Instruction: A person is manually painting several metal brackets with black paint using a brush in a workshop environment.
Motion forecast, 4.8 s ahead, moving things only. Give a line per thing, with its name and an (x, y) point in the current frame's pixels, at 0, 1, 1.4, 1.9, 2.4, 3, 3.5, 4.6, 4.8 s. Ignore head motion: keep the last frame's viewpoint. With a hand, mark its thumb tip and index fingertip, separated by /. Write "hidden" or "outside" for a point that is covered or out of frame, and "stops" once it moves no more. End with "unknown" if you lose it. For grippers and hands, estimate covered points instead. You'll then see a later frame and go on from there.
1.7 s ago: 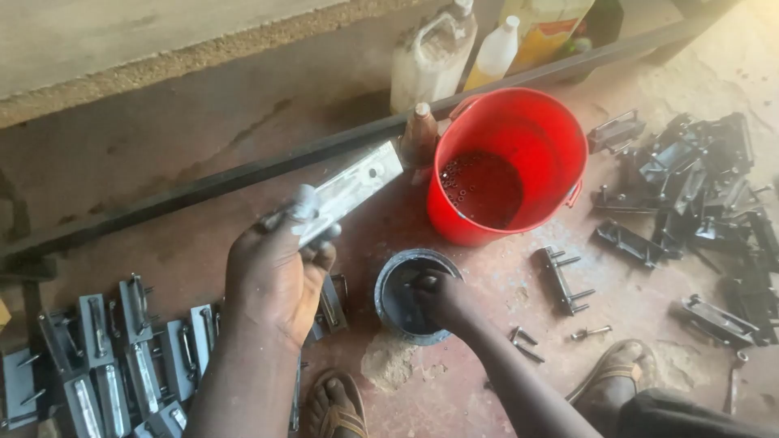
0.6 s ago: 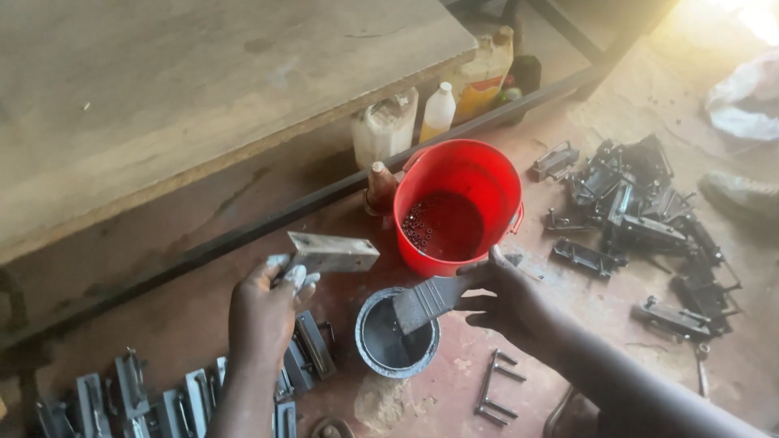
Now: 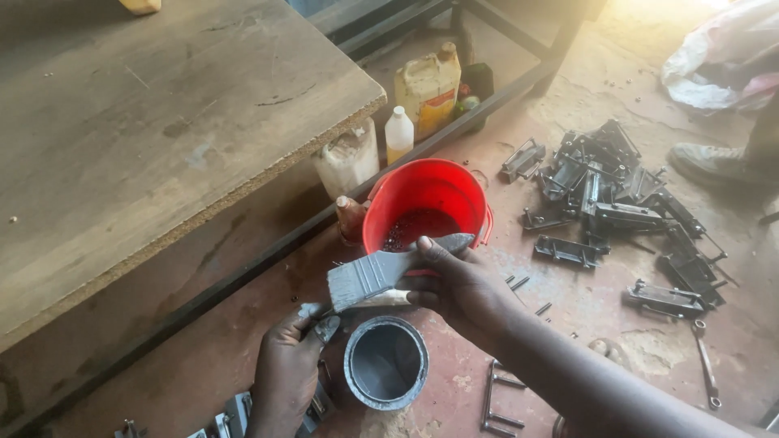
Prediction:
metal angle bracket with holes: (371, 301) (361, 288) (317, 279) (359, 319) (350, 300) (331, 294) (332, 296) (356, 290) (366, 293)
flat paintbrush: (399, 263) (404, 257) (461, 231) (412, 254) (392, 263) (437, 241) (436, 239) (401, 234) (385, 262)
left hand: (337, 319)/(342, 306) (327, 315)/(335, 310) (270, 307)/(273, 296) (306, 313)/(310, 326) (311, 310)/(316, 305) (282, 316)/(285, 308) (277, 318)/(283, 309) (309, 307)/(312, 300) (324, 308)/(331, 293)
right hand: (421, 242)/(415, 253) (427, 237)/(421, 245) (478, 210)/(470, 225) (429, 234)/(427, 242) (404, 244)/(398, 253) (445, 223)/(437, 229) (445, 219)/(437, 233) (421, 216)/(410, 225) (397, 241)/(390, 251)

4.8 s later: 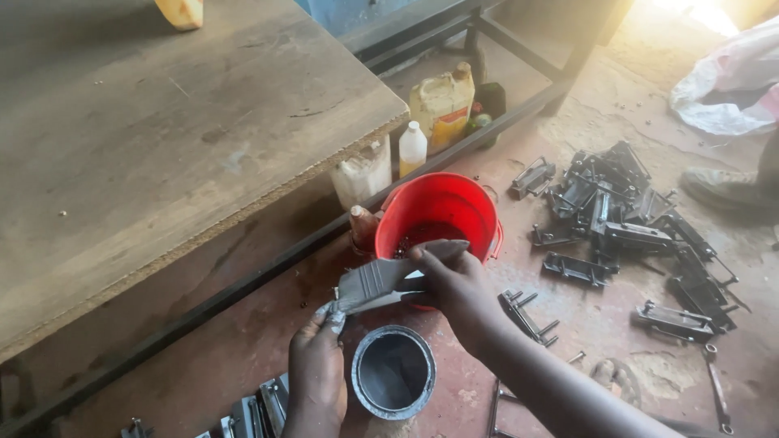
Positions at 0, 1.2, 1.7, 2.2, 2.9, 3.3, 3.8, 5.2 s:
metal angle bracket with holes: (380, 299) (350, 303) (377, 336) (369, 319) (324, 298) (357, 322) (393, 347) (374, 316)
flat paintbrush: (402, 269) (442, 284) (420, 288) (432, 261) (447, 268) (440, 296) (477, 304) (396, 278)
left hand: (339, 312)/(346, 298) (295, 305)/(296, 292) (353, 339)/(370, 323) (319, 314)/(324, 308) (265, 309)/(262, 290) (337, 321)/(344, 313) (389, 332)/(382, 323) (319, 323)/(330, 334)
right hand: (414, 249)/(407, 259) (453, 262)/(449, 272) (416, 302)/(409, 297) (455, 226)/(439, 248) (464, 241)/(456, 258) (434, 251)/(440, 276) (404, 331)/(408, 330) (408, 265)/(398, 273)

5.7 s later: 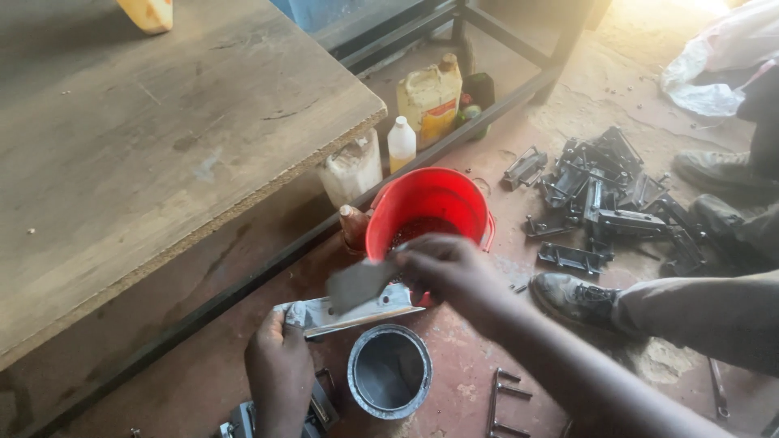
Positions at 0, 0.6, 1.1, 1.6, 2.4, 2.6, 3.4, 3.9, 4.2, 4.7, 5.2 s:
metal angle bracket with holes: (353, 311) (330, 300) (325, 305) (342, 304) (371, 321) (373, 322) (374, 319) (356, 321) (360, 316) (342, 320) (334, 331)
flat paintbrush: (387, 270) (399, 262) (420, 247) (425, 257) (409, 307) (406, 303) (435, 281) (458, 272) (433, 285) (453, 276) (456, 271)
left hand: (290, 321)/(308, 328) (269, 303)/(285, 311) (252, 317)/(269, 321) (281, 306)/(300, 319) (345, 336)/(354, 334) (347, 336)/(351, 351) (329, 328)/(333, 320) (304, 325)/(312, 329) (301, 319)/(304, 313) (280, 318)/(282, 318) (269, 320)/(276, 316)
right hand: (398, 258)/(390, 264) (412, 252)/(401, 258) (428, 231)/(421, 245) (431, 241)/(428, 258) (405, 279)/(417, 300) (398, 275)/(419, 288) (438, 258)/(445, 276) (464, 246)/(464, 263) (437, 256)/(439, 272) (457, 252)/(458, 262) (451, 254)/(462, 268)

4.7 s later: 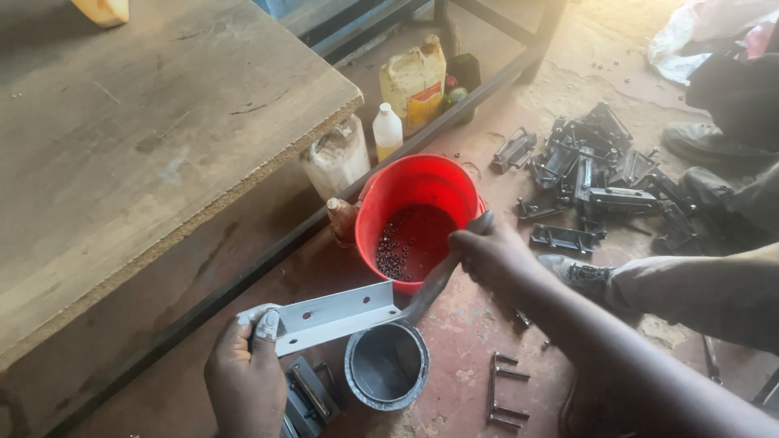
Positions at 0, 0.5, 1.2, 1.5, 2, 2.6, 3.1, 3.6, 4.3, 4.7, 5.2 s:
metal angle bracket with holes: (333, 318) (326, 330) (324, 329) (324, 327) (308, 328) (359, 307) (370, 310) (349, 308) (405, 339) (392, 325) (381, 298)
flat paintbrush: (446, 268) (448, 263) (450, 265) (415, 319) (441, 314) (399, 277) (386, 274) (412, 257) (410, 288) (443, 258) (422, 255)
left hand: (269, 319)/(272, 318) (258, 322)/(265, 317) (259, 322)/(270, 317) (261, 321)/(267, 312) (237, 321)/(244, 319) (300, 305)/(312, 316) (316, 307)/(323, 310) (308, 322)/(316, 323) (357, 329)/(380, 293) (356, 315)/(367, 318) (323, 301)/(325, 291)
right hand: (448, 242)/(450, 253) (443, 245)/(454, 260) (454, 263)/(437, 261) (437, 333)/(409, 321) (461, 326)/(436, 318) (410, 275)/(394, 268) (405, 265)/(389, 262) (399, 265)/(415, 281) (401, 316)/(405, 306) (418, 231)/(429, 268) (428, 230)/(437, 252)

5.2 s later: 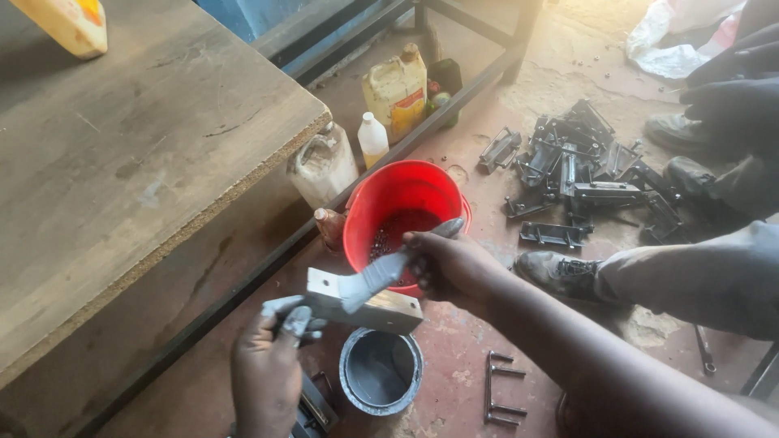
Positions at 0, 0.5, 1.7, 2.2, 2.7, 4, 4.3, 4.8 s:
metal angle bracket with holes: (363, 305) (355, 309) (339, 310) (339, 317) (344, 319) (351, 340) stops
flat paintbrush: (399, 262) (367, 271) (492, 316) hidden hidden (458, 354) stops
metal bar with two bolts: (489, 389) (489, 389) (489, 389) hidden hidden (309, 381) (277, 407) (285, 406)
left hand: (305, 312)/(307, 302) (309, 318)/(315, 312) (297, 313)/(306, 315) (295, 316)/(305, 317) (293, 322)/(306, 317) (296, 316)/(314, 315) (298, 314)/(316, 315) (303, 311)/(322, 320)
right hand: (405, 237)/(413, 258) (371, 254)/(367, 266) (477, 327)/(482, 324) unknown

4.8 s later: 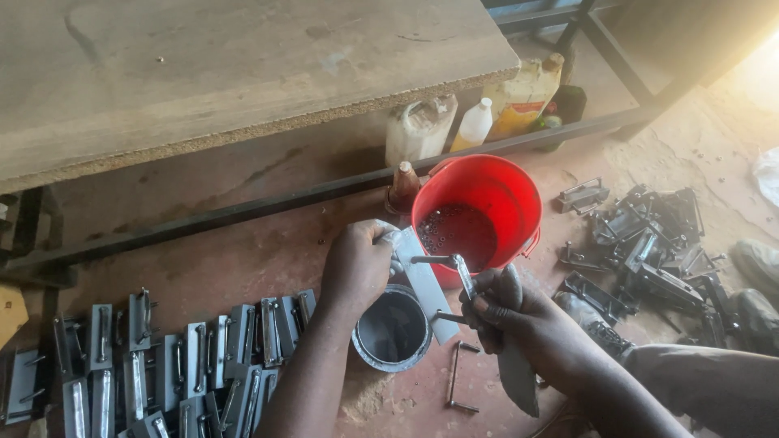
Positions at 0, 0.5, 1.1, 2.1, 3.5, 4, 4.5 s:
metal angle bracket with holes: (425, 283) (418, 284) (426, 281) (438, 265) (450, 260) (441, 246) (438, 253)
flat paintbrush: (514, 342) (509, 344) (513, 344) (531, 306) (525, 262) (528, 269) (518, 275)
metal bar with two bolts: (467, 285) (460, 289) (462, 290) (462, 276) (487, 251) (487, 257) (475, 263)
left hand: (392, 235)/(403, 252) (388, 239)/(400, 253) (393, 235)/(402, 252) (394, 237)/(394, 232) (422, 249)/(416, 242) (399, 235)/(393, 225) (407, 238)/(400, 228)
right hand: (475, 301)/(471, 300) (469, 304)/(468, 309) (469, 305)/(468, 310) (489, 273)/(486, 265) (498, 265)/(501, 248) (504, 267)/(491, 265) (486, 274)/(481, 268)

